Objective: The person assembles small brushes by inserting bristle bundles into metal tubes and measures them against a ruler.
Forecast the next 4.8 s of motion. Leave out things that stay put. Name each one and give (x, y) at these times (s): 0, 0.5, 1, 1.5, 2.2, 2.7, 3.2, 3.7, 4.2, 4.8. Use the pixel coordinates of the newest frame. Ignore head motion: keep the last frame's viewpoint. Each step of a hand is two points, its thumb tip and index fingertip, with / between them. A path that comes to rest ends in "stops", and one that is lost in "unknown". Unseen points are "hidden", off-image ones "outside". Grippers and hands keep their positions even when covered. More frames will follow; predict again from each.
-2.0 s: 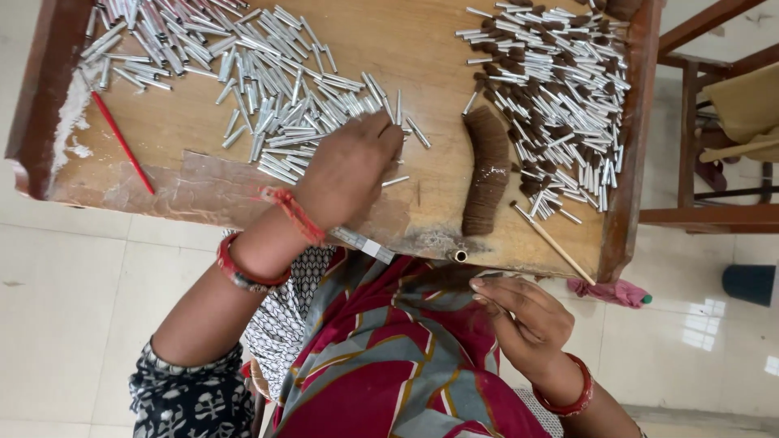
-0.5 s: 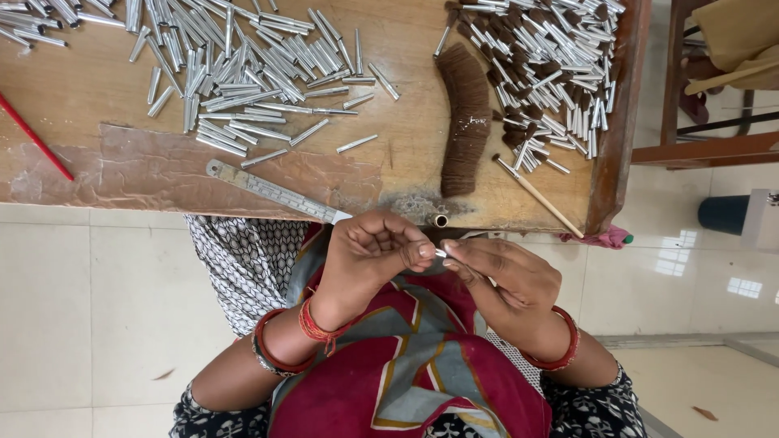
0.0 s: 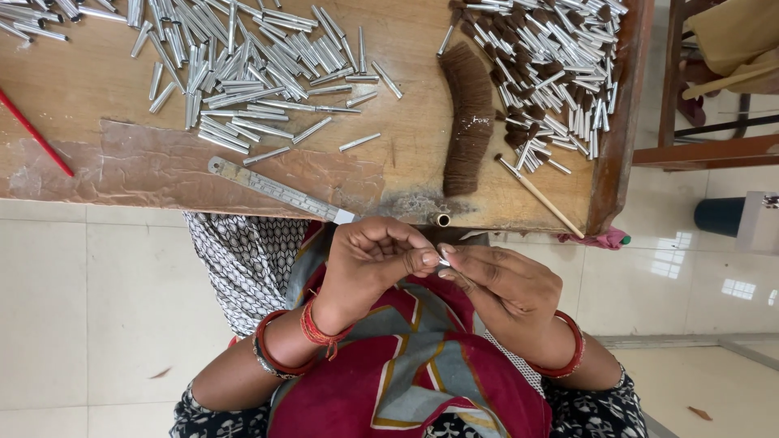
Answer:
silver metal tube: (442, 260) (443, 260) (442, 257) (447, 257) (415, 211) (427, 215) (422, 204) (453, 248) (454, 247) (448, 254)
thin wooden stick: (542, 198) (542, 198) (542, 198) (542, 198) (541, 221) (485, 254) (523, 224) (539, 206) stops
left hand: (426, 255)/(425, 249) (432, 262)/(429, 248) (428, 259)/(424, 250) (432, 261)/(425, 252) (409, 215)/(411, 205) (418, 221)/(416, 206) (419, 224)/(420, 206) (444, 260)/(449, 246) (448, 265)/(449, 250) (434, 275)/(433, 263)
right hand: (453, 272)/(447, 248) (461, 276)/(459, 253) (461, 279)/(469, 252) (453, 275)/(469, 242) (529, 219)/(536, 211) (482, 262)/(481, 245) (514, 225)/(517, 213) (462, 253)/(461, 238) (463, 250)/(462, 242) (453, 266)/(456, 255)

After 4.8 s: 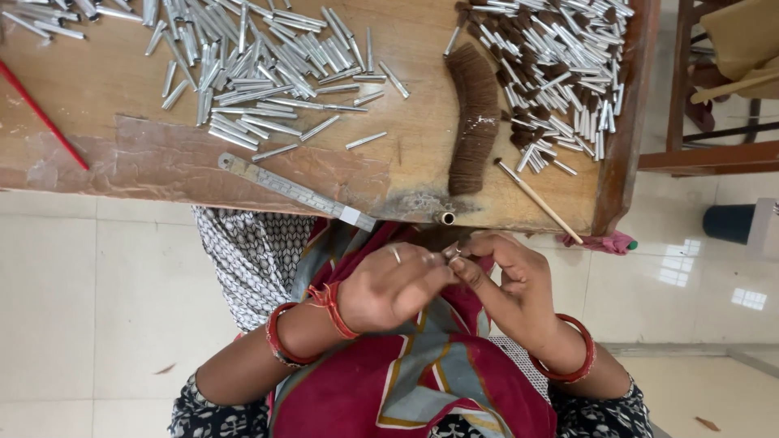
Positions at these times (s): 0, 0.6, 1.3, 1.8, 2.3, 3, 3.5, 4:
silver metal tube: (454, 253) (388, 242) (412, 242) (517, 182) (526, 181) (540, 179) stops
tuft of brown bristles: hidden hidden hidden hidden (480, 195) (475, 192) (476, 187) (419, 209)
left hand: (440, 274)/(440, 261) (335, 239)/(338, 216) (354, 240)/(350, 215) (466, 180)/(475, 173) (470, 188)/(478, 182) (467, 193)/(470, 178) (473, 185)/(472, 169) (416, 212)/(408, 199)
right hand: (459, 265)/(462, 254) (406, 255)/(394, 240) (427, 255)/(419, 241) (530, 213)/(516, 194) (501, 223)/(480, 202) (484, 223)/(480, 210) (479, 230)/(476, 214) (476, 235)/(472, 219)

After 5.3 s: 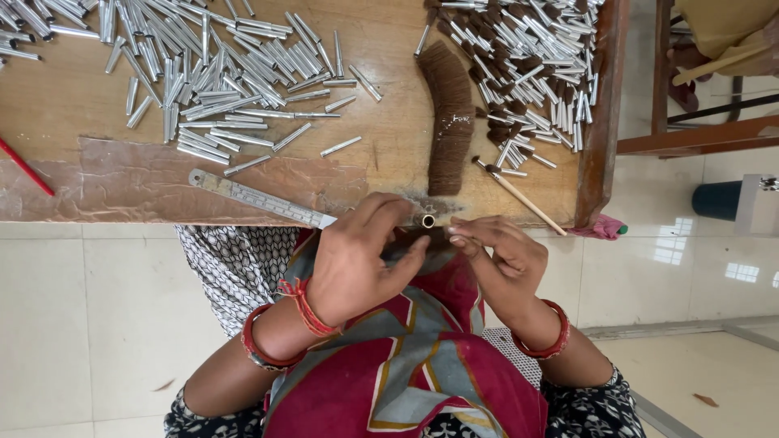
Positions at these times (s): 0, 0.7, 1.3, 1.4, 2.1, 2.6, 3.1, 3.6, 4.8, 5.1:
small brass cup mould: (428, 221) (438, 226) (437, 235) (435, 231) (431, 218) stops
tuft of brown bristles: (411, 234) (430, 224) (425, 234) (424, 230) (423, 220) (427, 219) (426, 215) (447, 235) (433, 265) (431, 268)
left hand: (416, 239)/(408, 218) (420, 235)/(431, 214) (419, 244)/(431, 187) (417, 240)/(428, 183) (428, 239)/(414, 214) (419, 232)/(415, 215) (417, 232)/(415, 216) (430, 257)/(431, 241) (428, 269)/(428, 269) (424, 272)/(426, 275)
right hand: (459, 241)/(457, 229) (446, 240)/(448, 212) (437, 248)/(446, 217) (436, 242)/(437, 216) (438, 232)/(431, 205) (437, 236)/(430, 205) (430, 227)/(429, 205) (464, 243)/(460, 237) (441, 277)/(441, 252) (442, 272)/(437, 260)

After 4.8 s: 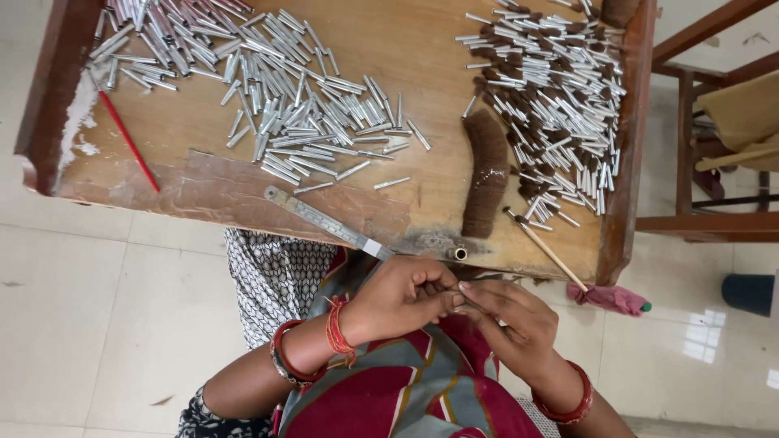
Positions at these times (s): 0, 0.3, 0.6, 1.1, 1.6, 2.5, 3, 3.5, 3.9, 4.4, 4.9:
silver metal tube: (396, 147) (396, 147) (409, 176) (435, 230) (464, 292) (462, 278) (462, 284) (462, 283) (465, 285) (465, 281) (458, 267)
tuft of brown bristles: (460, 296) (458, 299) (468, 293) (472, 289) (470, 301) (469, 282) (468, 286) (473, 290) hidden hidden hidden
left hand: (456, 299)/(455, 299) (452, 301)/(453, 306) (405, 181)/(407, 180) (403, 174)/(408, 161) (448, 278)/(448, 268) (447, 273)/(443, 265) (447, 276)/(446, 269) (450, 282)/(446, 269) (450, 282)/(448, 274) (448, 281)/(441, 272) (454, 275)/(456, 261)
right hand: (466, 309)/(469, 285) (468, 304)/(466, 291) (481, 298)/(479, 286) (485, 292)/(481, 279) (479, 301)/(483, 295) (476, 289)/(474, 271) (470, 297)/(470, 275) (482, 302)/(480, 278) (482, 298)/(482, 279) (470, 304)/(481, 276) (497, 277)/(504, 260)

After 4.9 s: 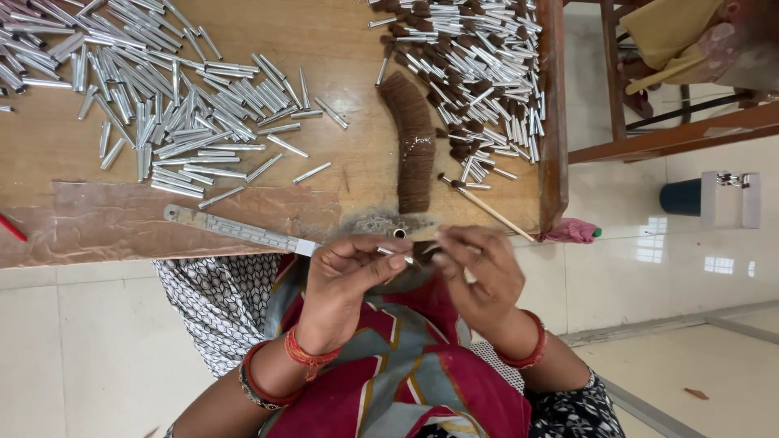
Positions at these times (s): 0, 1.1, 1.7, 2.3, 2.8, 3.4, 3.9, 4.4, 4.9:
silver metal tube: (396, 254) (385, 237) (395, 241) (412, 263) (413, 263) (371, 281) (335, 260) (332, 264) (483, 170)
thin wooden stick: (489, 209) (445, 260) (498, 212) (486, 214) stops
left hand: (394, 263)/(393, 248) (382, 244)/(377, 231) (391, 250)/(392, 234) (409, 276)/(409, 262) (409, 279)/(406, 259) (334, 295)/(335, 277) (290, 274)/(297, 247) (296, 275)/(297, 250) (398, 215)/(401, 203)
right hand: (439, 254)/(441, 237) (445, 267)/(430, 252) (487, 208)/(484, 197) (421, 268)/(423, 257) (421, 268)/(423, 255) (389, 282)/(382, 266) (359, 269)/(345, 257) (360, 275)/(344, 261) (494, 186)/(487, 166)

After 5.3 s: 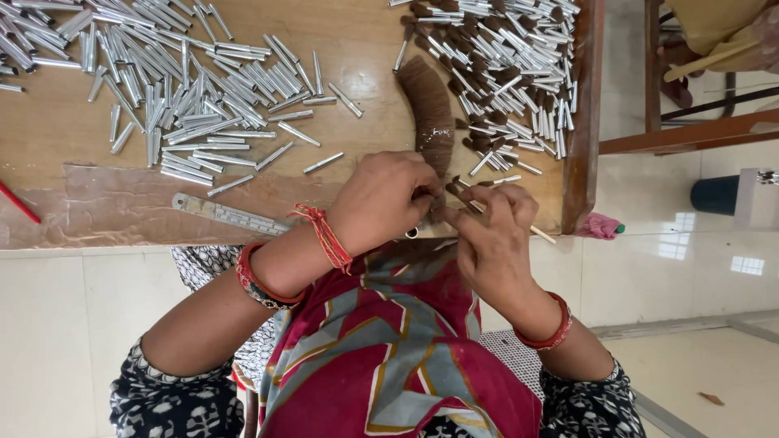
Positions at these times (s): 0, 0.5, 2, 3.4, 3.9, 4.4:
small brass cup mould: (411, 232) (411, 232) (411, 232) (428, 231) (419, 233) (425, 239)
tuft of brown bristles: (436, 204) (434, 199) (421, 259) (421, 228) (411, 232) (407, 243)
left hand: (425, 202)/(432, 193) (427, 200)/(427, 188) (413, 268)/(411, 248) (415, 242)/(421, 217) (405, 241)/(410, 194) (407, 252)/(399, 186)
right hand: (469, 230)/(443, 212) (441, 230)/(438, 213) (440, 258)/(435, 252) (441, 237)/(439, 224) (428, 255)/(436, 221) (431, 245)/(432, 225)

